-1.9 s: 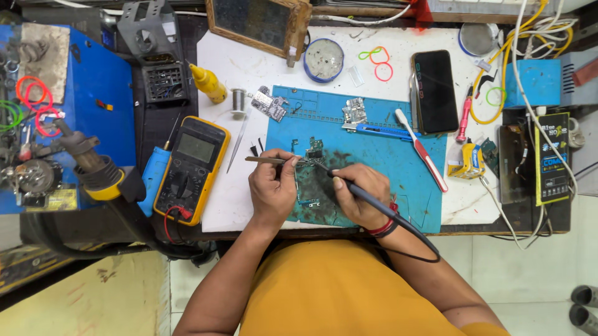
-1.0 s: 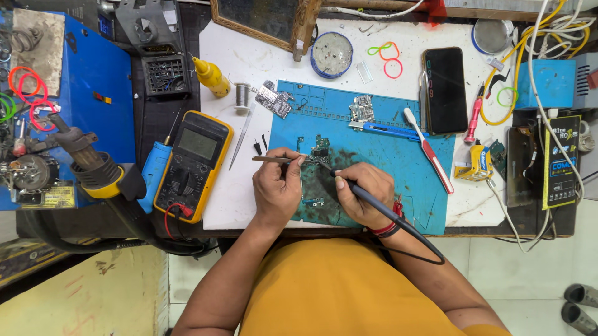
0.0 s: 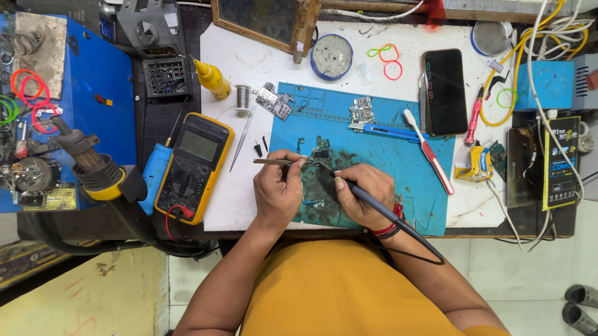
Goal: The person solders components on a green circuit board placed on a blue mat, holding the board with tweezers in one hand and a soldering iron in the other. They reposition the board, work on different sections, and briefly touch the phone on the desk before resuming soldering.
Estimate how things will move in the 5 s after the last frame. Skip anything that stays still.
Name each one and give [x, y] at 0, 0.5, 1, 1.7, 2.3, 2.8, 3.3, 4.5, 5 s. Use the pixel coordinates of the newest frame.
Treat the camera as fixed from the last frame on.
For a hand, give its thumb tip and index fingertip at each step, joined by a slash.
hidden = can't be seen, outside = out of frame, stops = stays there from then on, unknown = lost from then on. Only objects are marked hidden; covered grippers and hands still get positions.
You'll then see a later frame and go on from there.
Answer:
soldering iron with dark blue handle: [366, 195] [367, 196] [367, 196] [368, 195] [366, 196] [363, 198] [362, 198] [361, 196] [350, 185]
right hand: [338, 177]/[342, 176] [338, 177]/[342, 176] [339, 177]/[342, 176] [342, 176]/[344, 176] [338, 179]/[341, 177] [335, 180]/[338, 178] [334, 180]/[337, 178] [333, 180]/[336, 174] [336, 172]/[333, 155]

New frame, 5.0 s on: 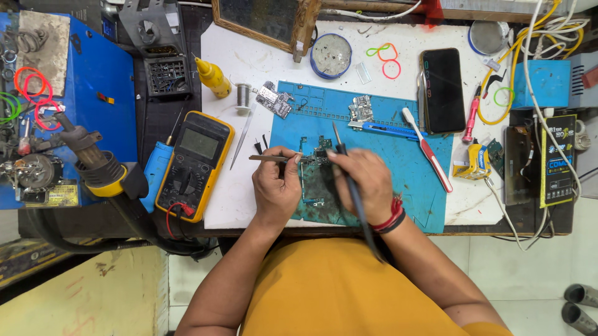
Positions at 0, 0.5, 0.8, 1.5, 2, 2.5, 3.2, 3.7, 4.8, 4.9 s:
soldering iron with dark blue handle: [350, 182] [342, 175] [348, 181] [365, 194] stops
right hand: [336, 170]/[333, 153] [323, 172]/[335, 146] [325, 170]/[338, 152] [337, 176]/[340, 175] stops

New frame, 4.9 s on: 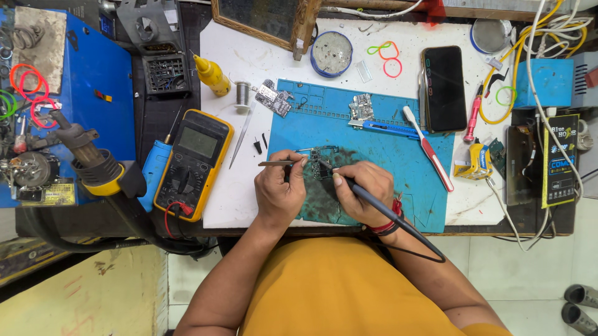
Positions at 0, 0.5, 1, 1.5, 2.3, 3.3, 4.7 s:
soldering iron with dark blue handle: [363, 193] [365, 193] [365, 193] [347, 183] [357, 179] [363, 197] [361, 197]
right hand: [335, 174]/[339, 173] [337, 174]/[341, 172] [338, 173]/[342, 172] [333, 175]/[332, 153] [335, 167]/[352, 143] [338, 179]/[340, 176] [335, 179]/[337, 175]

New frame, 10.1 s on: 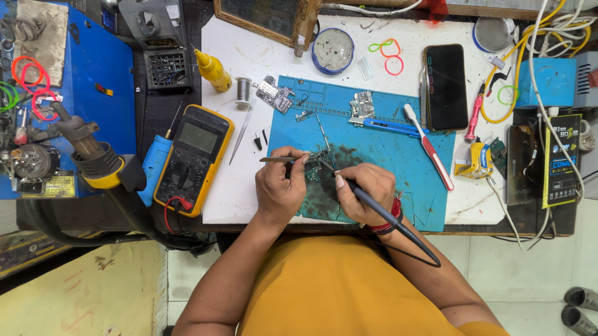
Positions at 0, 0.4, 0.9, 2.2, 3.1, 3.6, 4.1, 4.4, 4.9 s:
soldering iron with dark blue handle: [363, 196] [364, 196] [364, 196] [378, 195] [334, 173] [349, 177] [373, 177] stops
metal tweezers: [284, 160] [287, 159] [287, 159] [286, 159] [271, 161] [262, 189] [278, 143] [284, 145] [285, 150]
left hand: [306, 155]/[299, 154] [308, 156]/[302, 155] [307, 156]/[301, 155] [307, 156]/[301, 155] [291, 156]/[284, 151] [283, 184]/[278, 174] [297, 141]/[292, 138] [302, 142]/[297, 141] [304, 147]/[298, 145]
right hand: [339, 178]/[341, 175] [340, 177]/[341, 174] [341, 175]/[342, 174] [353, 169]/[354, 170] [307, 180]/[327, 140] [328, 171]/[333, 138] [342, 159]/[343, 151] [346, 158]/[346, 157] [342, 158]/[343, 157]

